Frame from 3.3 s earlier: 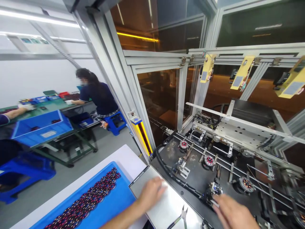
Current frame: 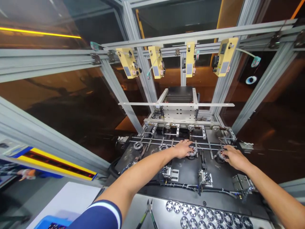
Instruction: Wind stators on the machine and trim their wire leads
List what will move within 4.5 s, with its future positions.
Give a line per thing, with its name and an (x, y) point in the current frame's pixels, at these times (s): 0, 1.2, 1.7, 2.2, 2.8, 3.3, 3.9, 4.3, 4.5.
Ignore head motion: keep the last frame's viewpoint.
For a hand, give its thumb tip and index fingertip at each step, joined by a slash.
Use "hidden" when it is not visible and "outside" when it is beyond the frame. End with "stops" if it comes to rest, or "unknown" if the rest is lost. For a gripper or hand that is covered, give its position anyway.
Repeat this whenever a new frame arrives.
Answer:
copper-wound stator: (192, 151) (175, 179) (147, 192) (113, 206) (103, 226) (113, 215) stops
copper-wound stator: (223, 155) (225, 153) hidden hidden (127, 216) stops
unwound black stator core: hidden hidden hidden hidden hidden (176, 223) (152, 215) (123, 220) (120, 220)
left hand: (190, 155)/(193, 150) (174, 188)/(168, 182) (147, 201)/(143, 190) (114, 218)/(97, 207) (104, 225)/(99, 221) outside/(101, 224) (138, 224)/(141, 214) (115, 223)/(131, 209) outside/(127, 212)

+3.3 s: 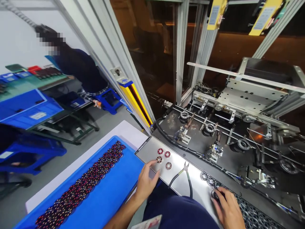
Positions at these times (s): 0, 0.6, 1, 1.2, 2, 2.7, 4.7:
unwound black stator core: (216, 196) (198, 179) (196, 176) (197, 176) (189, 175) (184, 114) (185, 115)
left hand: (159, 170)/(157, 162) (194, 181)/(192, 174) (194, 176)/(195, 169) (193, 179)/(194, 171) (181, 186)/(184, 169) (155, 153)/(151, 147) (213, 191)/(212, 185)
right hand: (213, 197)/(213, 189) (199, 181)/(196, 178) (197, 183)/(196, 173) (201, 182)/(198, 175) unknown

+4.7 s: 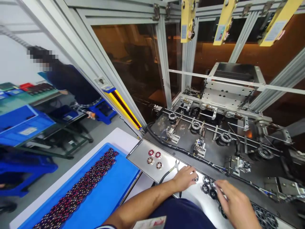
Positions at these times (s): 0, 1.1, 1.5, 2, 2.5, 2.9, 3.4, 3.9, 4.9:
unwound black stator core: (195, 177) (185, 183) (195, 125) stops
unwound black stator core: (205, 188) (203, 187) (203, 186) (197, 184) (197, 180) (184, 161) (175, 153) (187, 169) (225, 138)
left hand: (200, 183)/(200, 178) (190, 197)/(191, 174) (200, 196)/(202, 185) (198, 195)/(195, 184) (198, 189)/(198, 179) (185, 166)/(187, 159) (174, 159)/(175, 153) (186, 176)/(186, 162) (202, 194)/(208, 185)
right hand: (220, 192)/(214, 185) (197, 178)/(189, 183) (194, 125)/(194, 125) (194, 126)/(193, 125) (192, 127)/(193, 125) (192, 127)/(193, 126) (201, 129)/(193, 126) (192, 177)/(186, 161) (224, 138)/(225, 139)

